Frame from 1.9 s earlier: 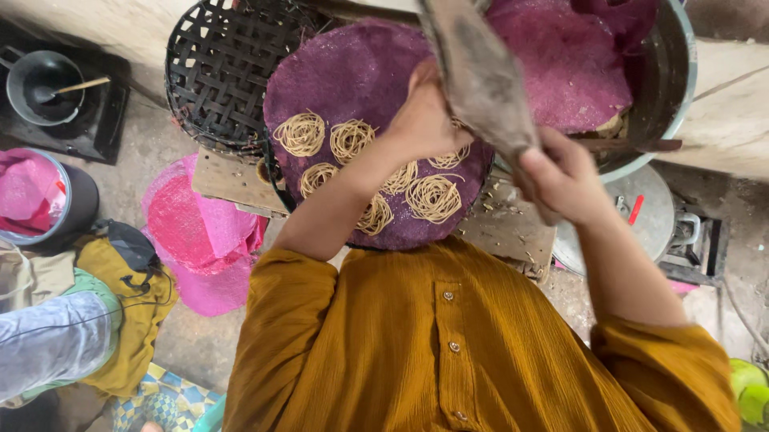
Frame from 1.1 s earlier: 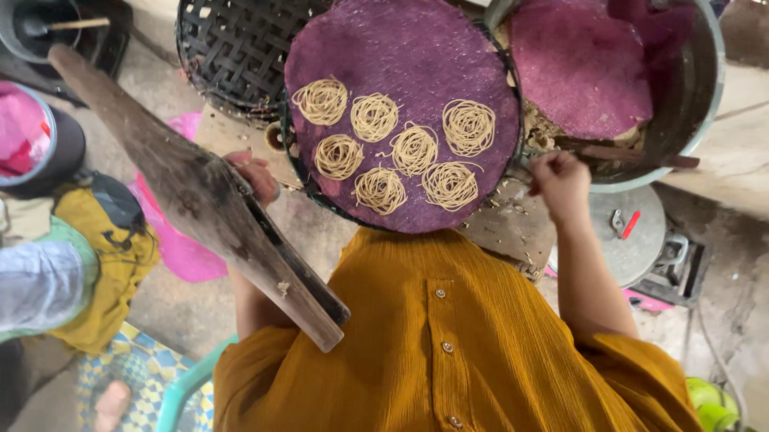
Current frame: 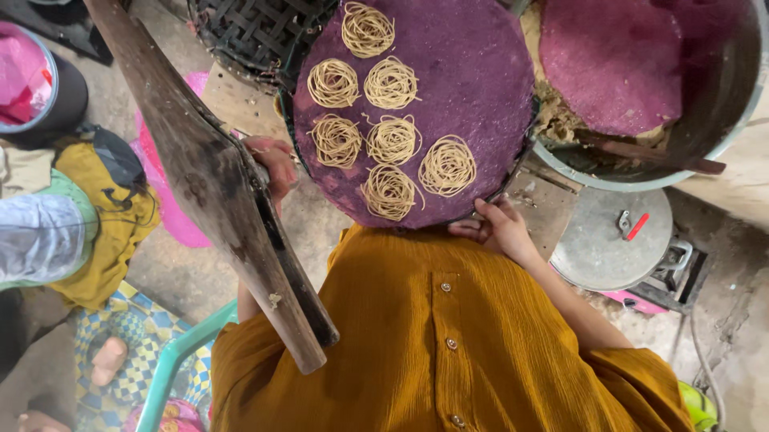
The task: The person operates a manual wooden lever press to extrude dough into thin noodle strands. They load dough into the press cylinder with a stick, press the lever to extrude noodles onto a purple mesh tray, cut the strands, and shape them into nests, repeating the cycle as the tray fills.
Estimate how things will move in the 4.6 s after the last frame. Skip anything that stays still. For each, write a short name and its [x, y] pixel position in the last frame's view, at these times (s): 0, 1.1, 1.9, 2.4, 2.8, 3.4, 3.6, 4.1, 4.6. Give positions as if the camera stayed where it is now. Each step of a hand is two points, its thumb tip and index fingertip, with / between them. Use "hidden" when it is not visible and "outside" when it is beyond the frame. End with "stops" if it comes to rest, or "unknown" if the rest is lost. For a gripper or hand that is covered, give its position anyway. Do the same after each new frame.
dark wooden press half with metal cylinder: [234, 180] [272, 161] [586, 87] [517, 91] [398, 5] [283, 85] [294, 90] [373, 97] [554, 103]
wooden press half with white plunger: [202, 174] [237, 153] outside outside [580, 79] [438, 133] [437, 139] [449, 153] [511, 141]
long brown wooden stick: [655, 156] [655, 156] [655, 156] [655, 156] [623, 169] [557, 131] [550, 140] [617, 157] outside
round tray lined with purple mesh: [412, 106] [414, 76] [367, 75] stops
lump of beige dough: hidden hidden hidden hidden hidden hidden hidden [528, 128] [614, 95]
left hand: [261, 180]/[269, 148] [286, 172]/[294, 143] [547, 86]/[550, 71] [523, 120]/[568, 69] [460, 63]/outside [350, 137]/[357, 77] [354, 142]/[359, 84] [403, 137]/[423, 79] [545, 119]/[546, 93]
right hand: [481, 203]/[477, 190] [464, 197]/[460, 186] [663, 61]/[707, 31] outside [575, 156]/[586, 140] [534, 123]/[528, 105] [525, 135]/[518, 116] [586, 174]/[581, 159] [746, 124]/[741, 86]

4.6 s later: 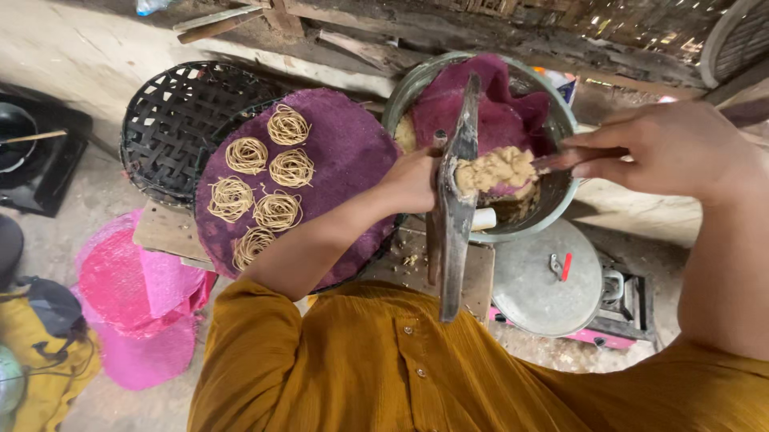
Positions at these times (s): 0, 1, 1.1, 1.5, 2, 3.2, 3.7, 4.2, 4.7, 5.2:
dark wooden press half with metal cylinder: [458, 182] [433, 164] [434, 162] [431, 156] [448, 169] [421, 142] [438, 162] [434, 146] [456, 157] [438, 125]
wooden press half with white plunger: [435, 216] [432, 216] [431, 213] [434, 214] [438, 218] [444, 207] [439, 216] [439, 205] [438, 211] [468, 190]
long brown wooden stick: [625, 148] [601, 126] [600, 124] [587, 125] [571, 134] [583, 158] [626, 145] [624, 134] [585, 133] [507, 168]
lump of beige dough: [493, 170] [444, 158] [447, 155] [443, 148] [460, 165] [432, 132] [448, 153] [443, 138] [461, 154] [443, 114]
left hand: [454, 195]/[451, 176] [431, 178]/[428, 165] [434, 179]/[430, 168] [435, 168]/[432, 154] [439, 179]/[436, 169] [433, 149]/[434, 129] [438, 174]/[434, 158] [444, 157]/[441, 143] [446, 167]/[440, 157] [447, 131]/[441, 113]
right hand: [580, 175]/[569, 151] [557, 135]/[566, 124] [543, 135]/[554, 131] [547, 133]/[565, 120] [509, 153]/[522, 153] [548, 156]/[568, 145] [553, 154]/[576, 150] [548, 136]/[562, 131] [505, 149]/[518, 150] [510, 168]/[513, 166]

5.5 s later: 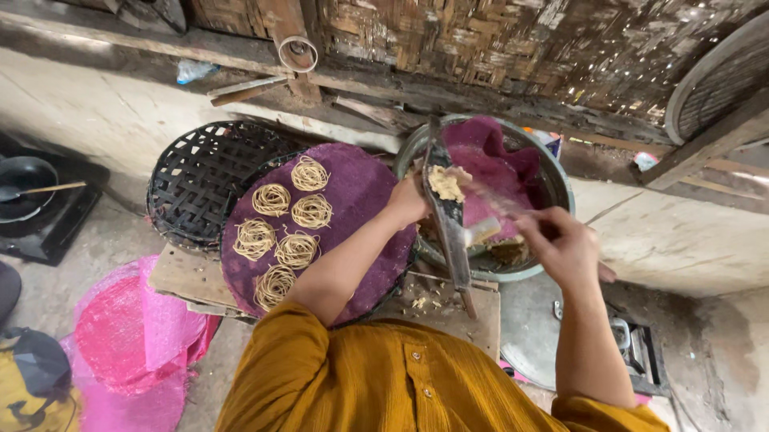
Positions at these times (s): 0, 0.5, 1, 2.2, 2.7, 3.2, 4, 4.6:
dark wooden press half with metal cylinder: [443, 190] [454, 189] [384, 157] [403, 225] [401, 206] [411, 241] [393, 223] [387, 238]
wooden press half with white plunger: [458, 238] [465, 249] [422, 226] [465, 221] [436, 197] [471, 203] [424, 201] [416, 222]
long brown wooden stick: [535, 222] [532, 214] [563, 257] [506, 253] [506, 253] hidden hidden hidden
lump of beige dough: [447, 182] [468, 174] [385, 155] hidden hidden hidden hidden hidden
left hand: [448, 199]/[442, 180] [452, 199]/[449, 186] [398, 173]/[411, 161] [396, 231]/[397, 220] [413, 218]/[408, 172] [351, 177]/[368, 121] unknown
right hand: [518, 219]/[528, 215] [517, 213]/[526, 217] [530, 244]/[547, 236] [439, 267]/[483, 181] [456, 275]/[411, 223] [527, 248]/[453, 251] [480, 254]/[454, 236] [480, 276]/[457, 259]

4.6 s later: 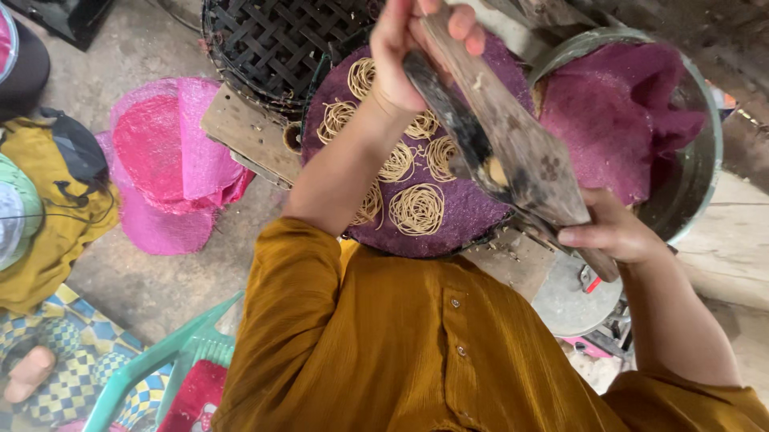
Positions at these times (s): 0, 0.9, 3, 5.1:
dark wooden press half with metal cylinder: [483, 162] [523, 157] [505, 124] [497, 81]
wooden press half with white plunger: [529, 156] [579, 153] [531, 115] [516, 67]
right hand: [564, 237]/[540, 205] [609, 240]/[552, 207] [562, 164]/[544, 176] [548, 104]/[547, 119]

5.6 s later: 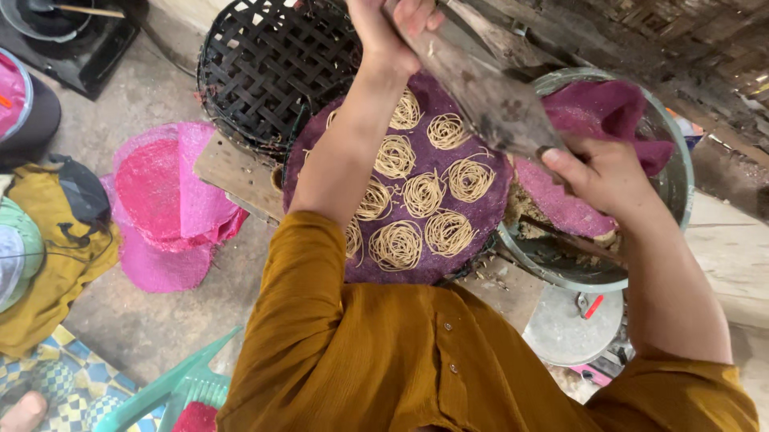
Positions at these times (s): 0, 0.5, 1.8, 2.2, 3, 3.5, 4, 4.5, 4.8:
dark wooden press half with metal cylinder: [483, 122] [453, 125] [499, 109] [532, 95] [266, 206] [213, 253] [239, 238] [580, 162] [594, 230]
wooden press half with white plunger: [502, 108] [466, 109] [520, 102] [555, 94] [237, 202] [182, 253] [211, 234] [615, 154] [698, 239]
small noodle nest: [447, 131] [447, 131] [447, 131] [447, 131] [434, 121] [471, 116] hidden hidden hidden
right hand: [545, 154]/[548, 153] [502, 154]/[509, 144] [537, 158]/[530, 162] [564, 158]/[546, 161] [430, 141]/[435, 98] [478, 118]/[477, 110] [519, 160]/[526, 147] [640, 131]/[655, 95] [646, 224]/[674, 215]

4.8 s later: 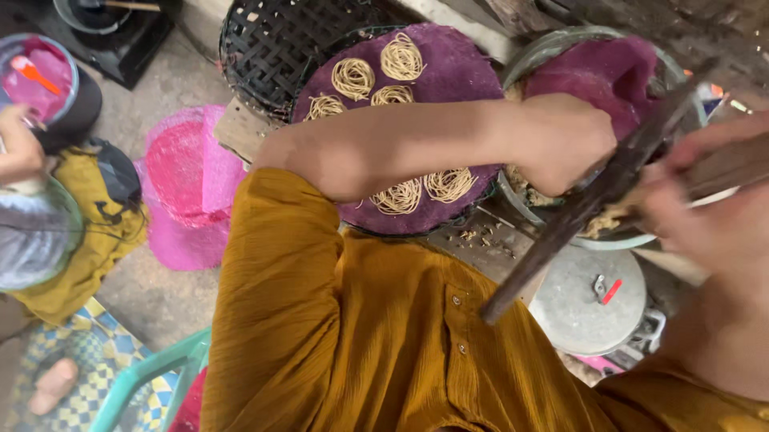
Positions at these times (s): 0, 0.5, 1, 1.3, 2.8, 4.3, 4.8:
dark wooden press half with metal cylinder: [607, 186] [529, 117] [442, 74] [398, 119] [380, 160] [494, 156] [525, 170]
wooden press half with white plunger: [715, 174] [756, 201] [574, 153] [503, 184] [477, 207] [503, 205] [491, 209]
long brown wooden stick: [606, 212] [606, 212] [598, 227] [572, 210] [571, 236] [672, 139] [727, 150]
lump of beige dough: hidden hidden hidden hidden [497, 220] [536, 139] [546, 165]
left hand: [562, 170]/[571, 164] [518, 152]/[549, 111] [463, 118]/[497, 74] [423, 178]/[455, 120] [414, 205]/[440, 166] [492, 159]/[490, 145] [516, 167]/[508, 165]
right hand: [659, 164]/[689, 150] outside [554, 222]/[571, 197] [566, 208]/[558, 205] [545, 239]/[540, 236] [657, 184]/[669, 176] [621, 151]/[633, 155]

